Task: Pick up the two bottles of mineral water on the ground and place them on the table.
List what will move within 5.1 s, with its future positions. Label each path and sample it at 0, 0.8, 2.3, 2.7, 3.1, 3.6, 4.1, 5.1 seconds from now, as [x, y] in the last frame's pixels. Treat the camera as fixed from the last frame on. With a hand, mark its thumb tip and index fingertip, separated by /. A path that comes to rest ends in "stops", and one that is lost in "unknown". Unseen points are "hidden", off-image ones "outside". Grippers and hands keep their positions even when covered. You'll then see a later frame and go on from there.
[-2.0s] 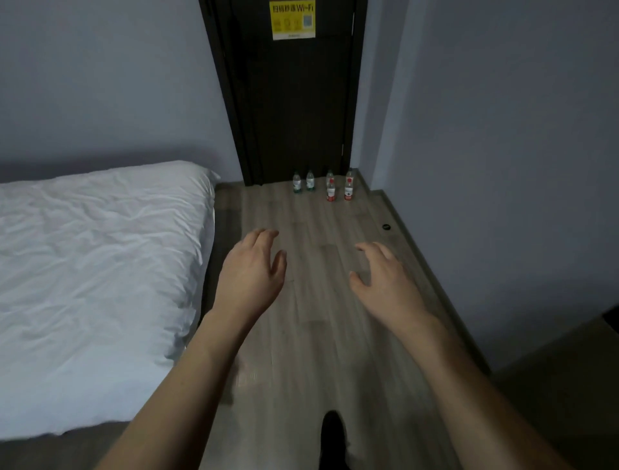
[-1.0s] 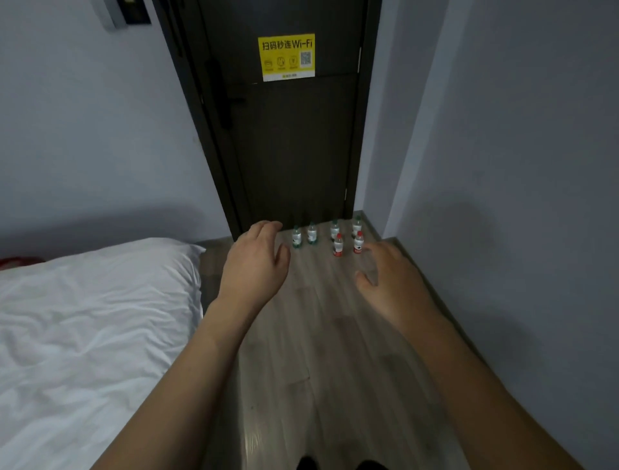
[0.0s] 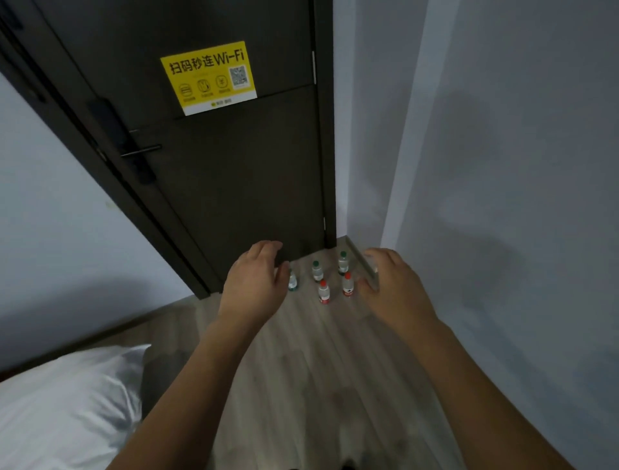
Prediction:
red-capped water bottle: [324, 292] [324, 292] hidden [320, 238] [328, 175] [347, 171] [412, 195] hidden
red-capped water bottle: [347, 285] [347, 285] [347, 281] [345, 234] [357, 183] [380, 192] [449, 242] hidden
left hand: [285, 261]/[278, 243] [314, 172]/[313, 167] [323, 276]/[320, 277] [324, 227]/[318, 225] [325, 149]/[319, 153] [355, 138]/[347, 142] [437, 158]/[424, 162] unknown
right hand: [358, 275]/[363, 249] [339, 175]/[344, 167] [343, 268]/[348, 269] [345, 214]/[350, 220] [356, 154]/[362, 157] [384, 157]/[391, 162] [467, 198]/[474, 209] unknown

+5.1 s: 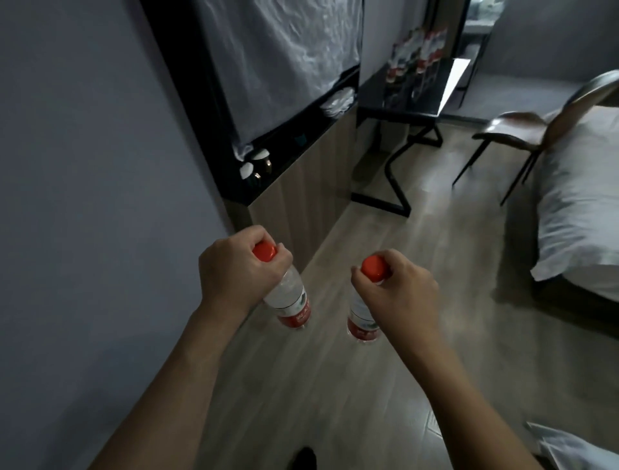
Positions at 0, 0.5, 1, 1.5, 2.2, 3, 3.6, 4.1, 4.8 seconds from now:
red-capped water bottle: [286, 293] [386, 191] [428, 124] [457, 84] [440, 49] [462, 32] [475, 33] [479, 21] [454, 23]
red-capped water bottle: [365, 310] [433, 219] [462, 144] [482, 101] [462, 62] [478, 44] [492, 44] [494, 29] [459, 27]
left hand: [282, 245]/[268, 256] [385, 164]/[371, 172] [427, 109]/[416, 115] [450, 74]/[439, 81] [437, 44]/[431, 47] [456, 31]/[452, 33] [472, 30]/[469, 32] [476, 20]/[473, 23] [447, 30]/[445, 31]
right hand: [353, 264]/[366, 264] [432, 187]/[440, 192] [461, 120]/[468, 125] [478, 84]/[483, 88] [462, 49]/[467, 51] [476, 37]/[479, 39] [492, 33]/[495, 36] [494, 22]/[497, 24] [453, 30]/[455, 32]

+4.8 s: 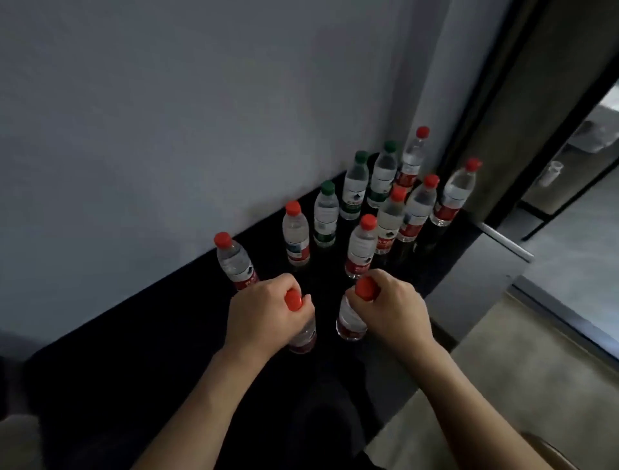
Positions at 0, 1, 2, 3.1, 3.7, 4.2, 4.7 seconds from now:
red-capped water bottle: [301, 328] [287, 277] [244, 362] hidden hidden hidden hidden
red-capped water bottle: [353, 315] [313, 239] [275, 323] hidden hidden hidden hidden
left hand: [310, 297]/[294, 303] [290, 276]/[277, 274] outside unknown
right hand: [349, 291]/[360, 289] [307, 226]/[317, 224] [51, 455]/[32, 409] unknown

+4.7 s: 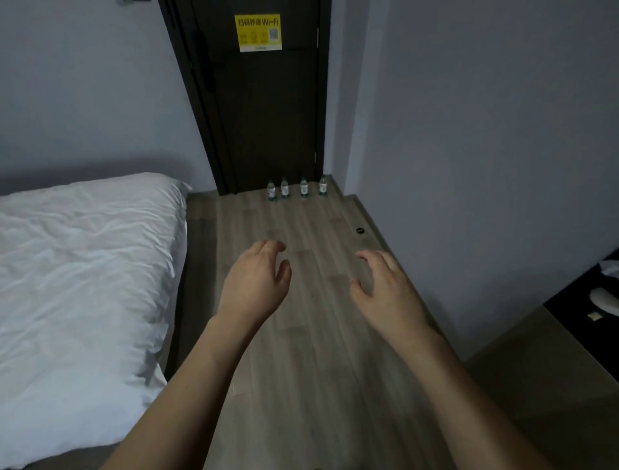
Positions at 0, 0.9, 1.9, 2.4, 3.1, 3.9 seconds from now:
left hand: [286, 258]/[282, 243] [275, 136]/[272, 131] [263, 90]/[263, 88] [262, 79]/[262, 80] [264, 102]/[264, 101] [274, 180]/[272, 178]
right hand: [354, 278]/[358, 251] [310, 147]/[314, 134] [285, 95]/[288, 88] [278, 83]/[280, 78] [276, 103]/[278, 103] [282, 179]/[285, 178]

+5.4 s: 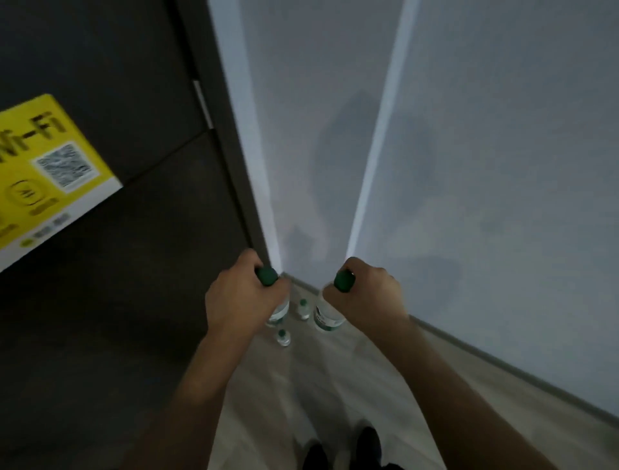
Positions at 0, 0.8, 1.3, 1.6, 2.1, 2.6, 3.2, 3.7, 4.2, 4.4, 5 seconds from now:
green-capped water bottle: [276, 303] outside outside hidden hidden hidden hidden hidden hidden hidden hidden
green-capped water bottle: [331, 308] outside outside hidden hidden hidden hidden hidden hidden hidden hidden
left hand: [282, 278]/[260, 277] outside unknown
right hand: [331, 287]/[344, 284] outside unknown

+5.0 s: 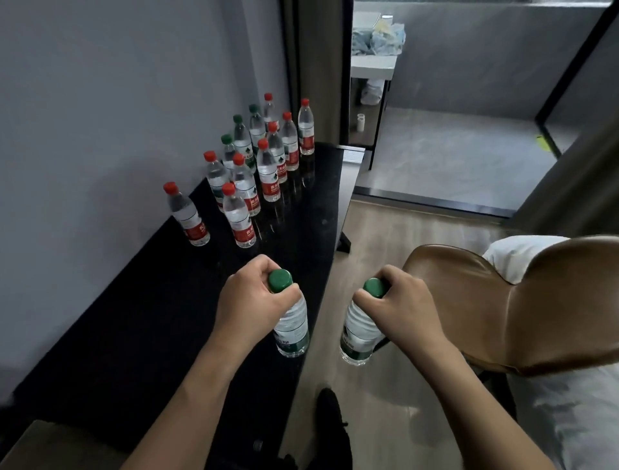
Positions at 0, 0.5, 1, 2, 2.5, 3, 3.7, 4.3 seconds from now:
green-capped water bottle: [289, 320] [304, 200] [264, 202] [133, 257] [134, 258] [140, 260] [140, 260] hidden
green-capped water bottle: [362, 328] [344, 212] [290, 204] [168, 230] [167, 233] [171, 229] [171, 229] hidden
left hand: [296, 285]/[283, 283] [308, 178]/[298, 178] [263, 182]/[250, 184] [128, 243]/[113, 247] [123, 241]/[110, 247] [124, 237]/[87, 245] outside unknown
right hand: [361, 291]/[377, 294] [340, 184]/[350, 184] [283, 185]/[288, 182] [151, 215]/[153, 209] [148, 220]/[149, 212] [157, 211]/[133, 196] [157, 417]/[97, 426] unknown

